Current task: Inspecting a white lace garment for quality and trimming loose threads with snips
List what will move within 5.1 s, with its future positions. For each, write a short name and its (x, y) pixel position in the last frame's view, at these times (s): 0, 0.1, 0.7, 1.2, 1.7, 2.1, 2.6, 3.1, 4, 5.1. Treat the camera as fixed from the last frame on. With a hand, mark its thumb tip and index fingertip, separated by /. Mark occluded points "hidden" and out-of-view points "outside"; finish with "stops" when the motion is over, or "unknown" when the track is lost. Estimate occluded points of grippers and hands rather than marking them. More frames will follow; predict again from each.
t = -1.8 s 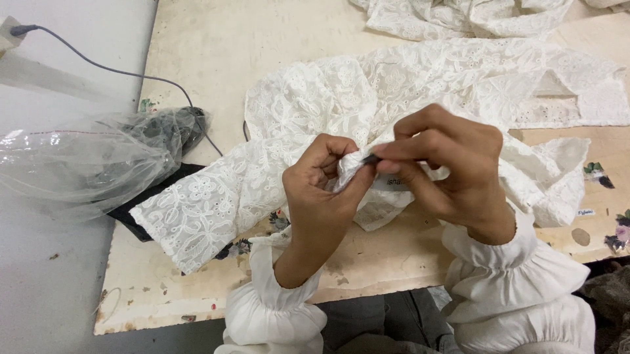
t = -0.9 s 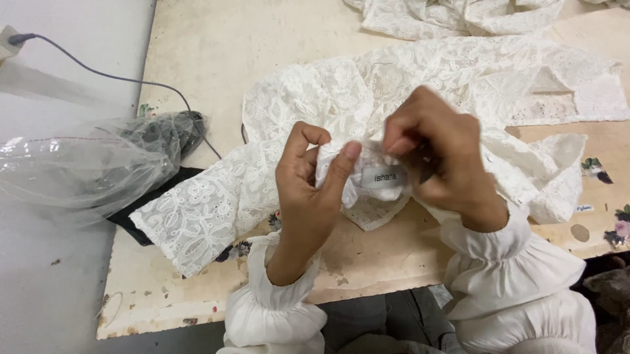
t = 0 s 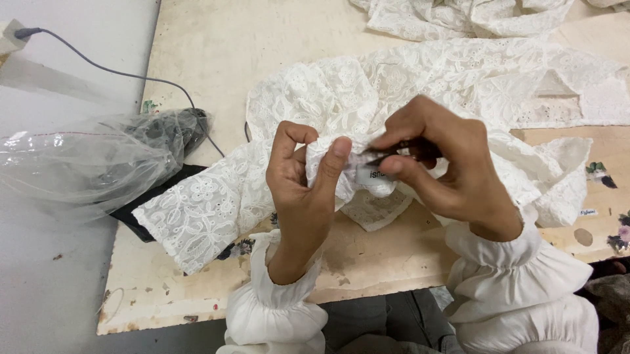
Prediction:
dark thread snips: (406, 151) (410, 147) (411, 147) (448, 142) (469, 147) (479, 136) (407, 176) (439, 148) (391, 162) (410, 163)
left hand: (345, 141)/(319, 148) (344, 142)/(319, 147) (338, 142)/(315, 148) (364, 162)/(362, 162) (307, 127)/(312, 115) (307, 129)/(308, 116) (339, 148)/(338, 161) (330, 142)/(331, 162) (335, 151)/(332, 170) (312, 134)/(317, 155)
right hand: (380, 160)/(375, 146) (388, 159)/(381, 141) (382, 170)/(381, 133) (409, 149)/(408, 162) (407, 138)/(402, 127) (429, 128)/(431, 139) (367, 150)/(375, 145) (387, 149)/(391, 165) (379, 171)/(383, 151) (385, 179)/(383, 162)

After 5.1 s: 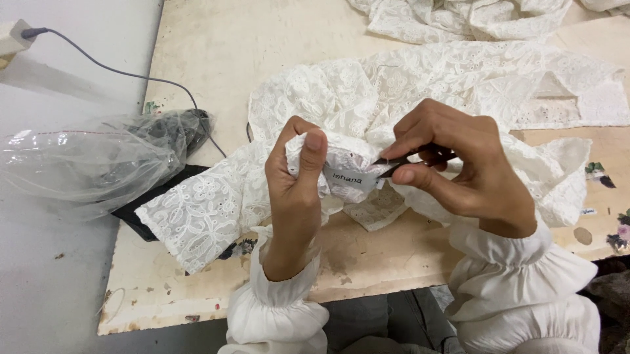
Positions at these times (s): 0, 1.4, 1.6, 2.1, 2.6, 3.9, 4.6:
white lace garment: (359, 157) (365, 160) (364, 159) (375, 161) (371, 160) (384, 165) (381, 171)
dark thread snips: (413, 160) (470, 134) (471, 130) (452, 150) (420, 148) (457, 154) (465, 143)
left hand: (318, 132)/(322, 153) (300, 125)/(290, 156) (306, 128)/(299, 155) (361, 151)/(363, 169) (346, 141)/(353, 167) (368, 154)/(379, 146) (366, 163)/(372, 159)
right hand: (388, 176)/(386, 160) (431, 153)/(422, 143) (431, 142)/(419, 135) (401, 141)/(403, 149) (402, 156)/(395, 137) (411, 142)/(414, 155) (448, 154)/(451, 123)

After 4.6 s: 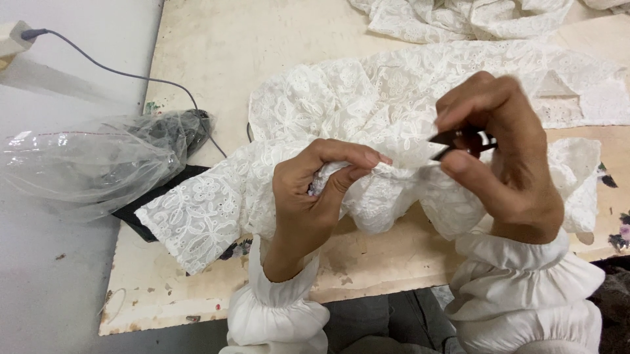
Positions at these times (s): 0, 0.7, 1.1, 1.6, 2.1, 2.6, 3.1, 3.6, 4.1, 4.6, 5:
white lace garment: (379, 172) (375, 146) (375, 147) (370, 150) (380, 154) (416, 131) (456, 157) (393, 225) (365, 199) (362, 222) (363, 207)
dark thread snips: (463, 144) (416, 165) (431, 171) (445, 134) (512, 98) (565, 80) outside (588, 154) (466, 191) (479, 222) (475, 228)
left hand: (364, 163)/(370, 160) (373, 170)/(370, 165) (363, 168)/(363, 164) (370, 153)/(354, 104) (371, 147)/(333, 153) (373, 139)/(340, 81) (282, 190)/(272, 131) (278, 168)/(269, 159) (315, 218)/(314, 215) (306, 239)/(303, 237) (345, 251)/(339, 251)
right hand: (446, 154)/(449, 123) (397, 172)/(409, 159) (394, 204)/(406, 143) (401, 150)/(395, 140) (447, 86)/(450, 78) (542, 62)/(532, 43) outside (538, 129)/(540, 128) (456, 173)/(452, 170) (461, 194)/(467, 198) (457, 203)/(462, 201)

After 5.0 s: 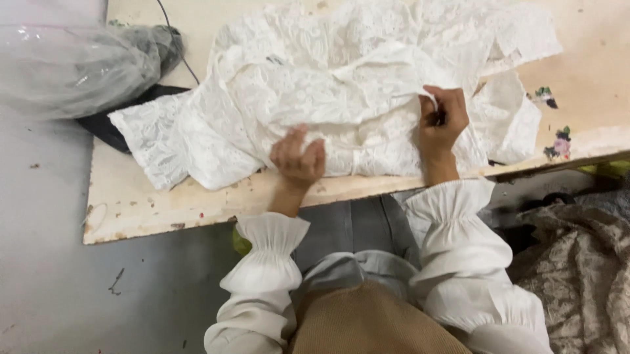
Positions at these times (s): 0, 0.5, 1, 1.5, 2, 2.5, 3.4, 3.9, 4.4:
white lace garment: (340, 98) (338, 86) (324, 97) (322, 105) (322, 110) (326, 107) (329, 109) (330, 111) (324, 116)
dark thread snips: (436, 116) (432, 123) (461, 124) (435, 175) (441, 180) (448, 185) (435, 162) (418, 173) (426, 207)
left hand: (322, 144)/(317, 141) (333, 118)/(336, 134) (325, 156)/(333, 154) (338, 157)/(335, 160) (343, 165)/(343, 177) (347, 185)/(346, 195) (348, 191)/(352, 195) (343, 193)/(349, 197) (378, 203)/(377, 196)
right hand: (422, 93)/(427, 93) (421, 108)/(420, 112) (445, 107)/(448, 105) (419, 151)/(414, 155) (454, 165)/(441, 169) (419, 184)/(427, 167) (420, 157)/(415, 163) (382, 173)/(383, 170) (408, 201)/(402, 209)

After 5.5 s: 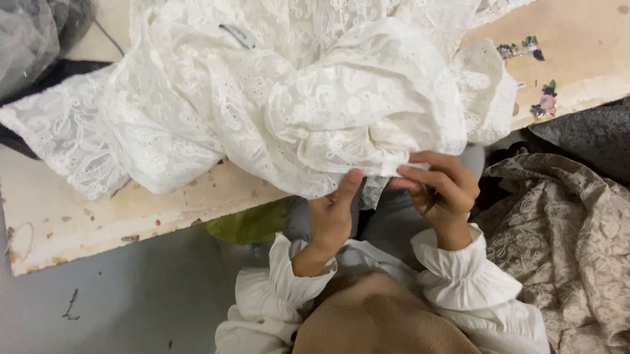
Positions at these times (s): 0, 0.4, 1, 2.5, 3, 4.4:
white lace garment: (295, 98) (297, 91) (274, 94) hidden (295, 9) outside
dark thread snips: (431, 193) (432, 192) (402, 187) hidden outside outside
left hand: (356, 183)/(335, 155) (371, 177)/(356, 146) (338, 176)/(336, 160) (288, 162)/(292, 149) (216, 96)/(146, 31) outside
right hand: (404, 182)/(403, 176) (399, 160)/(393, 162) (368, 167)/(370, 176) unknown

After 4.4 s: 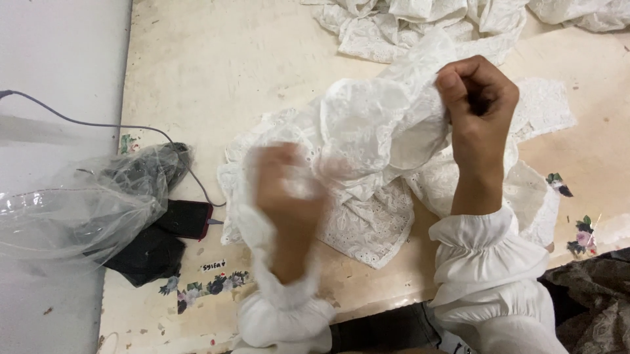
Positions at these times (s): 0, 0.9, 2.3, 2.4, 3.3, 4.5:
white lace garment: (369, 143) (355, 123) (352, 132) (355, 132) (341, 131) (343, 136)
dark thread snips: (480, 100) (394, 148) (422, 192) (384, 178) (392, 165) hidden
left hand: (314, 144)/(296, 146) (253, 130)/(250, 136) (319, 182)/(329, 194) (320, 186)/(332, 195) (308, 202)/(320, 195) (304, 201)/(320, 194)
right hand: (446, 70)/(441, 82) (355, 139)/(358, 138) (390, 218)/(375, 195) (345, 183)/(346, 154) (377, 174)/(389, 149) (417, 184)/(423, 190)

